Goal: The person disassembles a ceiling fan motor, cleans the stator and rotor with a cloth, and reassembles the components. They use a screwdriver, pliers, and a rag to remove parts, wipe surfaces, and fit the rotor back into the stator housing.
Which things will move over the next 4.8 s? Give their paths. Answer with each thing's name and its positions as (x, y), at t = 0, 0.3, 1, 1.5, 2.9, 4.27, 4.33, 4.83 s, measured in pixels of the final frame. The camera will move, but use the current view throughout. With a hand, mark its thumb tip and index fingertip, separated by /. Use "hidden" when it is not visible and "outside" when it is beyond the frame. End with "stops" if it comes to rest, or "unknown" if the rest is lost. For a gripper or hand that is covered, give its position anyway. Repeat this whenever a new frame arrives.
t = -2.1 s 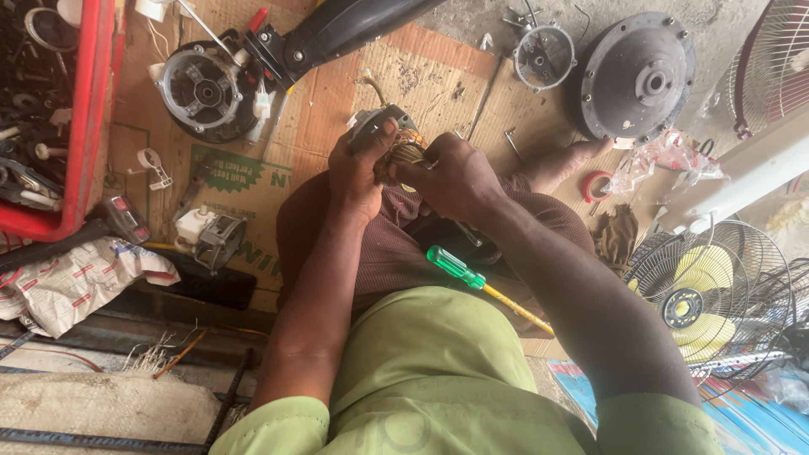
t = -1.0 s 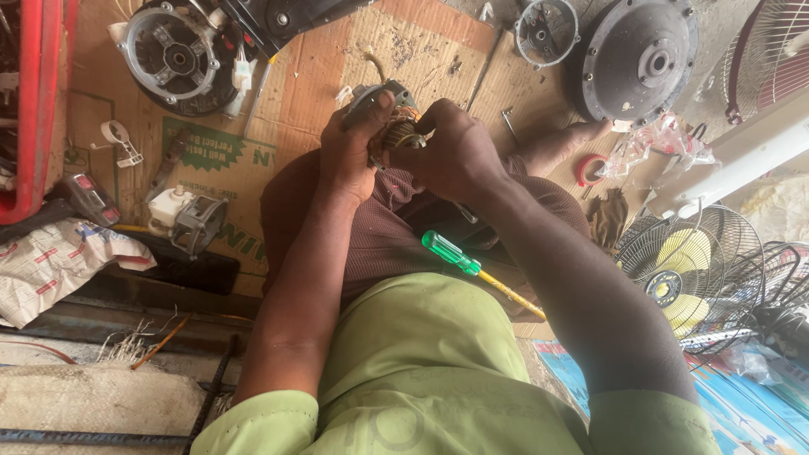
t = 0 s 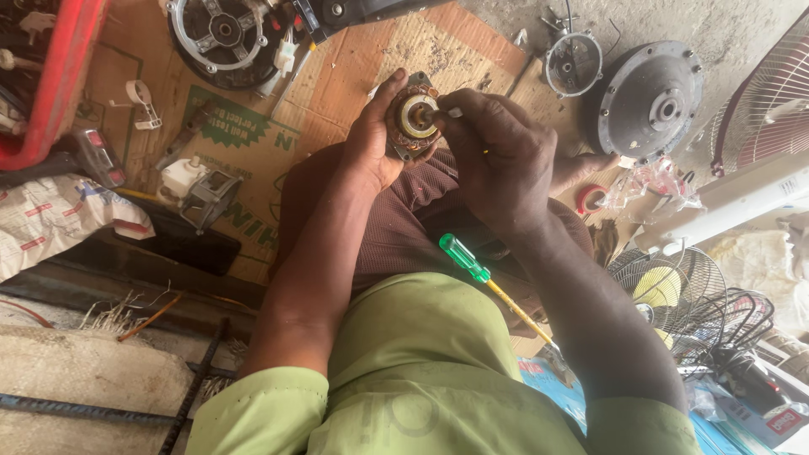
rotor with steel shaft: (420, 116) (420, 116) (422, 114) (386, 141) (415, 121) (440, 141) (440, 141) (506, 173)
red-handled pliers: hidden hidden hidden hidden (508, 225) (545, 161) stops
left hand: (393, 73)/(421, 90) (396, 74)/(423, 90) (393, 69)/(421, 84) (378, 87)/(409, 91) (400, 78)/(412, 86) (431, 100)/(422, 88) (428, 100)/(421, 88) (394, 77)/(409, 74)
right hand: (441, 116)/(441, 105) (443, 115)/(445, 103) (450, 108)/(451, 92) (567, 153)/(567, 140) (517, 250)/(528, 196) (471, 179)/(466, 196) (474, 177)/(473, 197) (594, 226)/(582, 202)

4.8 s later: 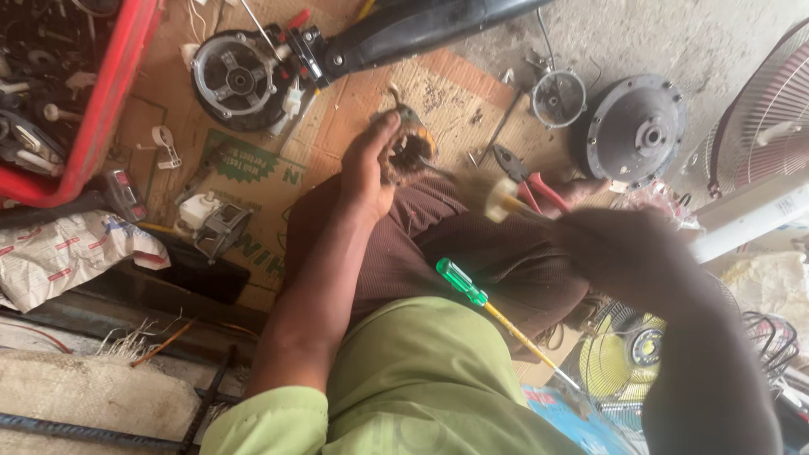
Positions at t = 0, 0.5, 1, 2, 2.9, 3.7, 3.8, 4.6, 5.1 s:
motor stator with copper windings: (407, 147) (408, 151) (407, 158) (410, 170) (336, 256) (336, 247) (337, 225) (431, 181) (428, 178)
rotor with steel shaft: (496, 198) (506, 222) (517, 247) (440, 218) (386, 296) (397, 298) (447, 311) (484, 195) (447, 191)
left hand: (390, 116)/(405, 113) (391, 122)/(404, 117) (396, 129)/(407, 121) (425, 167)/(406, 150) (342, 241)/(343, 234) (339, 228)/(332, 216) (332, 202)/(340, 194) (416, 153)/(431, 153) (421, 152)/(437, 153)
right hand: (579, 245)/(568, 223) (755, 250)/(742, 197) (509, 272)/(505, 209) (426, 240)/(439, 203) (375, 327)/(366, 277) (392, 327)/(383, 280) (436, 335)/(427, 281) (469, 220)/(489, 172) (434, 209)/(454, 169)

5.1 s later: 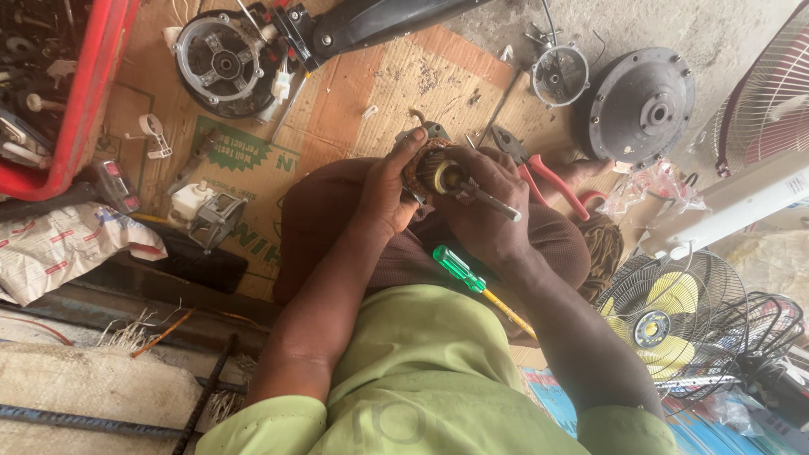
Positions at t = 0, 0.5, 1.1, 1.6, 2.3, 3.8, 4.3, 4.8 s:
motor stator with copper windings: (425, 162) (432, 161) (429, 158) (427, 159) (396, 151) (395, 146) (400, 152) (403, 132)
rotor with steel shaft: (442, 174) (441, 168) (433, 164) (431, 163) (412, 153) (420, 155) (381, 158) (400, 133)
green-handled screwdriver with yellow shaft: (485, 292) (485, 292) (485, 292) (485, 292) (485, 292) (485, 292) (485, 292) (483, 274)
left hand: (417, 135)/(434, 136) (418, 132)/(437, 137) (414, 126)/(431, 131) (411, 123)/(432, 130) (391, 116)/(411, 123) (385, 108)/(411, 118) (370, 112)/(406, 118) (373, 99)/(404, 103)
right hand: (430, 193)/(449, 152) (446, 190)/(453, 151) (437, 174)/(443, 161) (436, 170)/(440, 159) (420, 165)/(414, 153) (418, 164)/(414, 142) (531, 246)/(532, 219) (521, 316)/(530, 292)

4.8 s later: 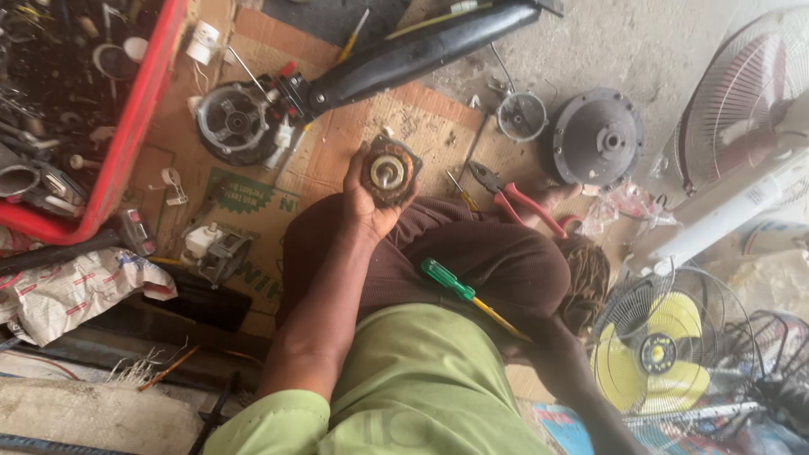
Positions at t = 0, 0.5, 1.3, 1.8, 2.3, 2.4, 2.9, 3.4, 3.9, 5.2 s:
motor stator with copper windings: (389, 172) (387, 168) (392, 171) (394, 172) (395, 170) (395, 171) (399, 170) (408, 180) (409, 179) (414, 176)
rotor with steel shaft: (387, 173) (383, 167) (387, 174) (392, 174) (393, 171) (393, 171) (397, 173) (407, 177) (411, 180) (419, 187)
green-handled screwdriver with yellow shaft: (475, 301) (465, 201) (470, 188) (524, 144) (458, 186) (458, 189) (532, 144) (451, 195) (594, 101) (449, 270)
left hand: (361, 145)/(389, 148) (354, 143)/(388, 142) (363, 146)/(392, 148) (367, 143)/(391, 145) (367, 142)/(392, 146) (367, 140)/(393, 142) (373, 137)/(399, 143) (391, 142)/(410, 158) (393, 143)/(411, 155) (402, 154)/(414, 154)
right hand: (518, 342)/(525, 318) (496, 250)/(489, 246) (498, 251)/(489, 244) (505, 231)/(497, 210) (500, 254)/(492, 249) (498, 249)/(488, 240) (529, 232)/(518, 237) (517, 229)/(514, 219) (556, 232)/(552, 223) (462, 236)/(456, 206)

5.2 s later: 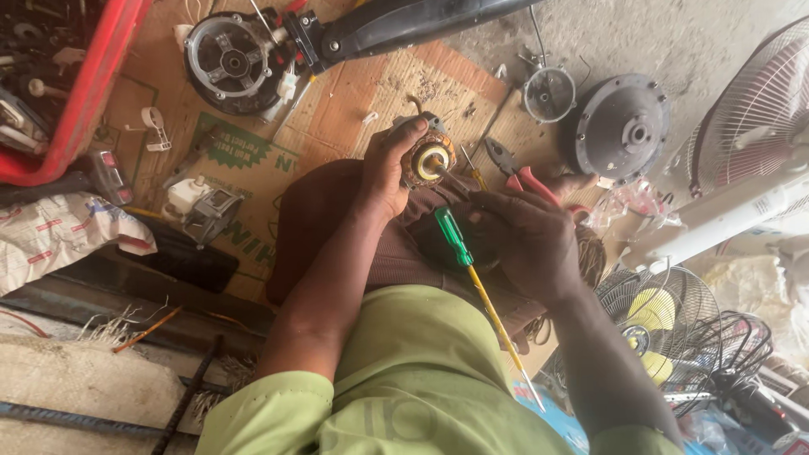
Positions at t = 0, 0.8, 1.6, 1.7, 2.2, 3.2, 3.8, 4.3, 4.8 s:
motor stator with copper windings: (427, 149) (414, 144) (405, 122) (407, 121) (409, 124) (446, 131) (430, 168) (408, 171) (410, 168)
rotor with steel shaft: (431, 162) (412, 142) (407, 115) (411, 114) (418, 115) (454, 128) (436, 178) (406, 169) (411, 173)
red-handled pliers: (520, 177) (522, 174) (496, 145) (501, 140) (481, 131) hidden (520, 154) stops
left hand: (419, 124)/(430, 125) (391, 106)/(415, 119) (364, 100)/(402, 98) (367, 103)/(401, 97) (375, 100)/(406, 90) (441, 113)/(450, 97) (435, 167)/(448, 147) (395, 176)/(407, 156) (404, 171)/(415, 148)
right hand: (476, 224)/(476, 192) (503, 177)/(522, 158) (480, 171)/(488, 145) (473, 163)/(480, 160) (450, 178)/(477, 153) (466, 78)/(450, 58) (454, 158)/(449, 114) (430, 178)/(429, 134) (431, 174)/(426, 120)

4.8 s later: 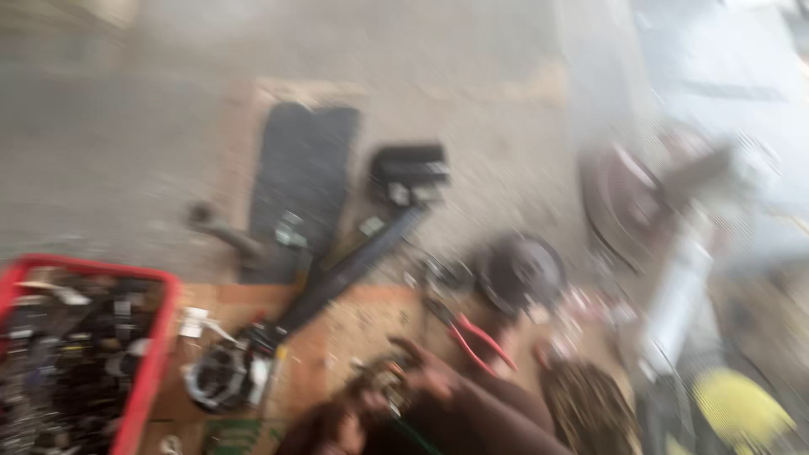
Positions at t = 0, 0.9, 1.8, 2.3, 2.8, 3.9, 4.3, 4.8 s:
motor stator with copper windings: (379, 385) (392, 390) (403, 378) (404, 376) (392, 375) (351, 396) (365, 386) (349, 373)
rotor with steel shaft: (382, 389) (397, 398) (412, 381) (409, 379) (396, 383) (362, 389) (354, 380) (347, 372)
left hand: (374, 391)/(381, 365) (376, 406)/(382, 381) (396, 392)/(395, 361) (397, 384)/(393, 356) (373, 385)/(383, 357) (340, 363)/(357, 359) (353, 355)/(365, 349) (317, 350)/(346, 347)
right hand: (393, 383)/(376, 340) (406, 385)/(385, 350) (423, 380)/(404, 346) (419, 378)/(405, 343) (400, 373)/(391, 338) (360, 385)/(351, 368) (378, 380)/(372, 360) (530, 395)/(525, 395)

